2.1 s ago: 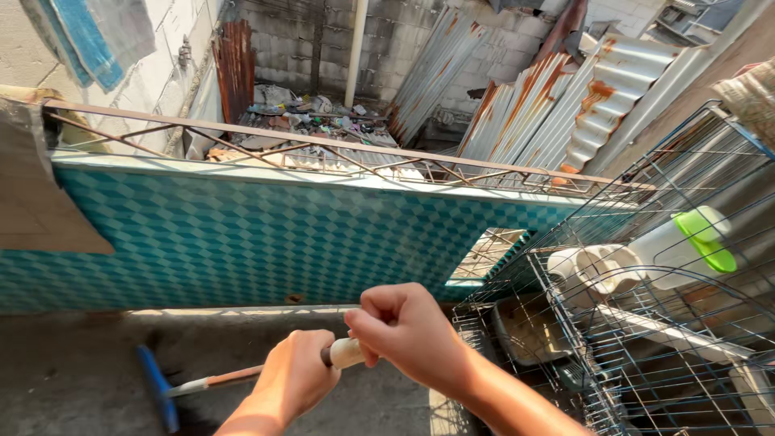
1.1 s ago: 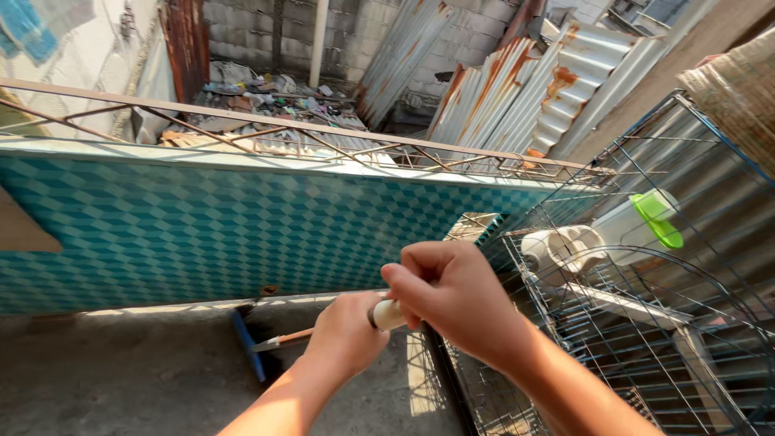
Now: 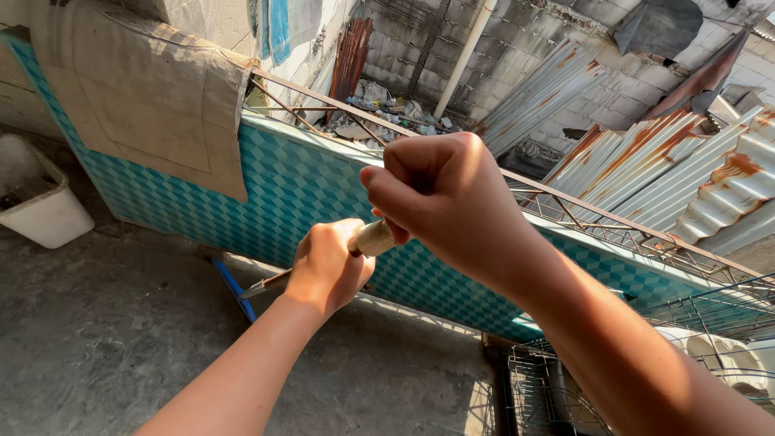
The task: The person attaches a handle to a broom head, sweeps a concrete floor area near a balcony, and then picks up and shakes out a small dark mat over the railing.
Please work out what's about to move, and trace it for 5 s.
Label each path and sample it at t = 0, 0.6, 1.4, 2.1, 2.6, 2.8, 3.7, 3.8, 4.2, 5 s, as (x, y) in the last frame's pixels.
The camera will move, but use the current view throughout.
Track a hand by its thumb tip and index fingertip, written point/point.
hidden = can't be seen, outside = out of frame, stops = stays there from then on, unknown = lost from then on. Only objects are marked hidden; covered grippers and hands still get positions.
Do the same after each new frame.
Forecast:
broom with blue head and brown handle: (279, 281) (318, 276) (545, 391) (401, 386) outside outside outside outside outside outside
left hand: (361, 250)/(361, 251) (409, 260)/(406, 258) (686, 409)/(654, 400) (467, 411)/(465, 401) outside outside outside outside outside outside
right hand: (364, 184)/(399, 227) (467, 164)/(498, 227) outside (524, 423)/outside outside outside unknown

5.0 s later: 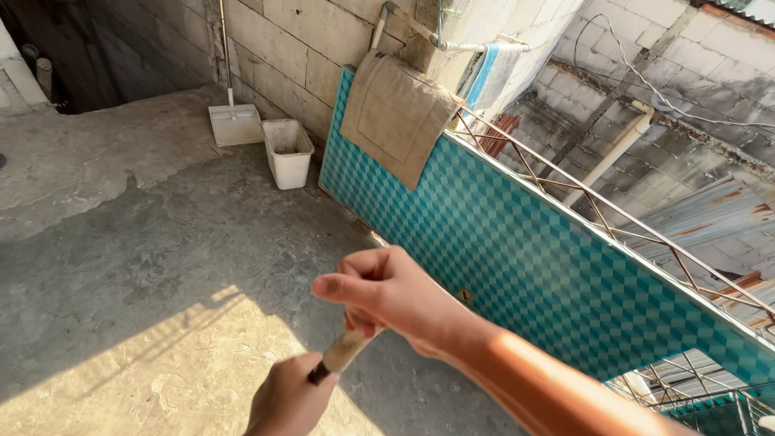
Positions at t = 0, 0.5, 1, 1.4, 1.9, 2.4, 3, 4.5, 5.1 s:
broom with blue head and brown handle: (321, 371) (339, 346) (275, 389) outside outside outside outside outside hidden
left hand: (331, 380)/(323, 390) (425, 251)/(415, 266) (349, 322)/(352, 333) (305, 312)/(298, 340) (160, 387)/(157, 425) (40, 414)/(36, 433) (45, 379)/(68, 359) outside outside
right hand: (317, 292)/(357, 314) (513, 40)/(546, 104) (320, 322)/(392, 333) (318, 65)/(352, 139) outside/(28, 413) outside outside outside outside

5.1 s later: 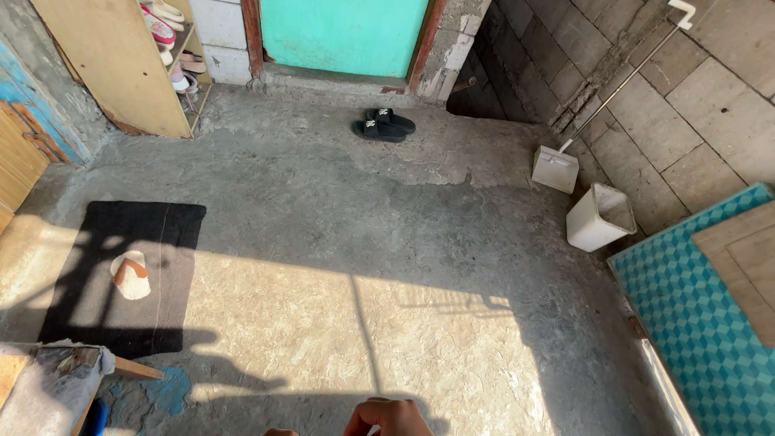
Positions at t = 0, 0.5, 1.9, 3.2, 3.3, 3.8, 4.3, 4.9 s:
broom with blue head and brown handle: (94, 419) hidden (322, 340) (349, 351) (419, 352) (385, 277) (432, 416) (510, 285)
left hand: (346, 371)/(347, 379) (350, 379)/(349, 390) (391, 327)/(391, 336) (439, 318)/(438, 330) (408, 363)/(407, 374) (449, 289)/(447, 303) (423, 389)/(422, 403) (540, 311)/(532, 324)
right hand: (348, 432)/(355, 435) outside (416, 298)/(439, 305) (567, 161)/(560, 206) (471, 254)/(469, 274) (397, 324)/(418, 327) (488, 326)/(485, 353) (531, 342)/(558, 359)

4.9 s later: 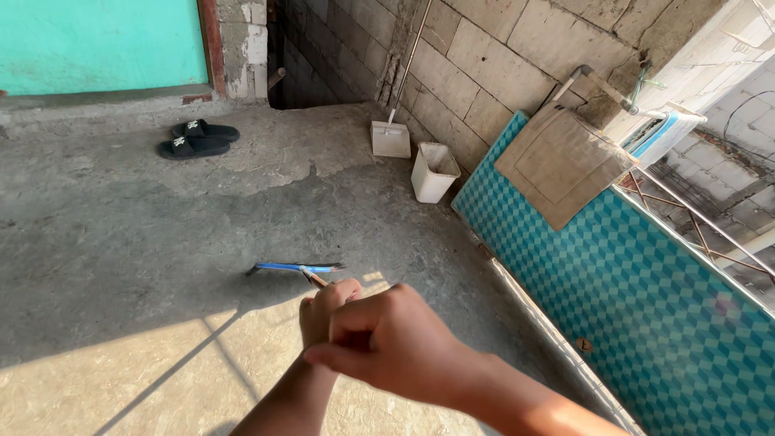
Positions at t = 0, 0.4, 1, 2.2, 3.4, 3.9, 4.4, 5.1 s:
broom with blue head and brown handle: (318, 281) (191, 391) (115, 252) (204, 275) (96, 173) (97, 106) (107, 172) outside
left hand: (370, 288)/(368, 303) (308, 334)/(317, 325) (268, 240)/(263, 240) (229, 297)/(229, 304) (145, 211)/(146, 215) (140, 139)/(137, 151) (150, 208)/(151, 212) (98, 225)/(96, 236)
right hand: (313, 342)/(349, 344) (306, 188)/(320, 234) (199, 91)/(193, 130) (220, 159)/(237, 187) (31, 87)/(58, 114) outside (61, 83)/(86, 116) (66, 97)/(77, 126)

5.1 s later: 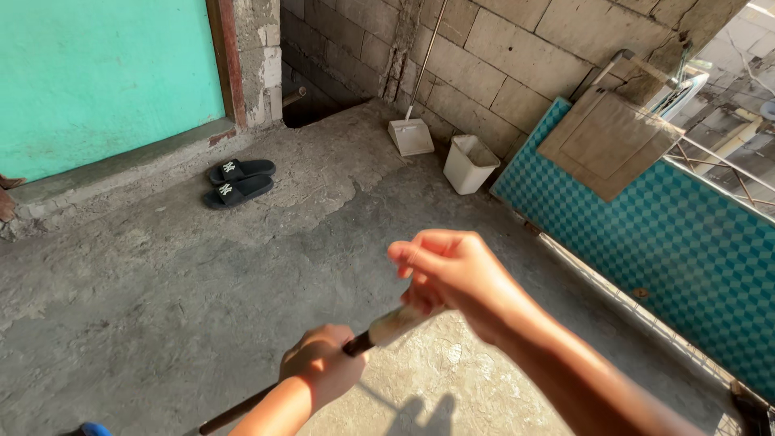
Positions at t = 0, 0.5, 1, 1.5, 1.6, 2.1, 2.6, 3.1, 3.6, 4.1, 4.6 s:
broom with blue head and brown handle: (264, 397) (344, 295) (423, 365) (437, 318) (465, 339) (563, 428) (609, 311) outside (569, 323) (698, 428) (641, 332)
left hand: (357, 353)/(353, 364) (417, 291)/(416, 293) (433, 377)/(427, 384) (493, 314)/(487, 315) (511, 311)/(507, 322) (542, 432)/(525, 435) (640, 343)/(629, 331) outside (595, 392)/(579, 392) outside (687, 422)/(672, 414)
right hand: (391, 248)/(401, 274) (371, 272)/(392, 284) (439, 282)/(452, 309) (538, 292)/(544, 313) (719, 204)/(698, 245) (613, 352)/(631, 383) (762, 357)/(748, 379) (765, 355)/(754, 389) (741, 386)/(727, 417) (750, 381)/(744, 398) outside

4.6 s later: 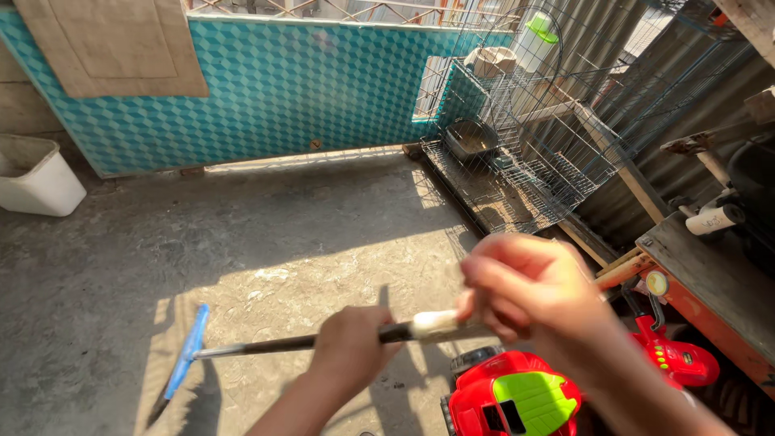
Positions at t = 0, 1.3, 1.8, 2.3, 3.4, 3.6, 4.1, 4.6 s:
broom with blue head and brown handle: (294, 344) (387, 187) (253, 205) (307, 148) (248, 181) (210, 196) (300, 156) (259, 177)
left hand: (403, 340)/(391, 344) (461, 195)/(456, 194) (308, 228)/(307, 230) (386, 158)/(377, 164) (311, 195)/(307, 196) (276, 223)/(272, 223) (361, 161)/(356, 165) (330, 194)/(321, 198)
right hand: (480, 269)/(473, 285) (447, 104)/(447, 121) (298, 169)/(306, 182) (344, 60)/(350, 79) (292, 114)/(300, 128) (271, 150)/(280, 162) (334, 79)/(343, 94) (362, 109)/(360, 125)

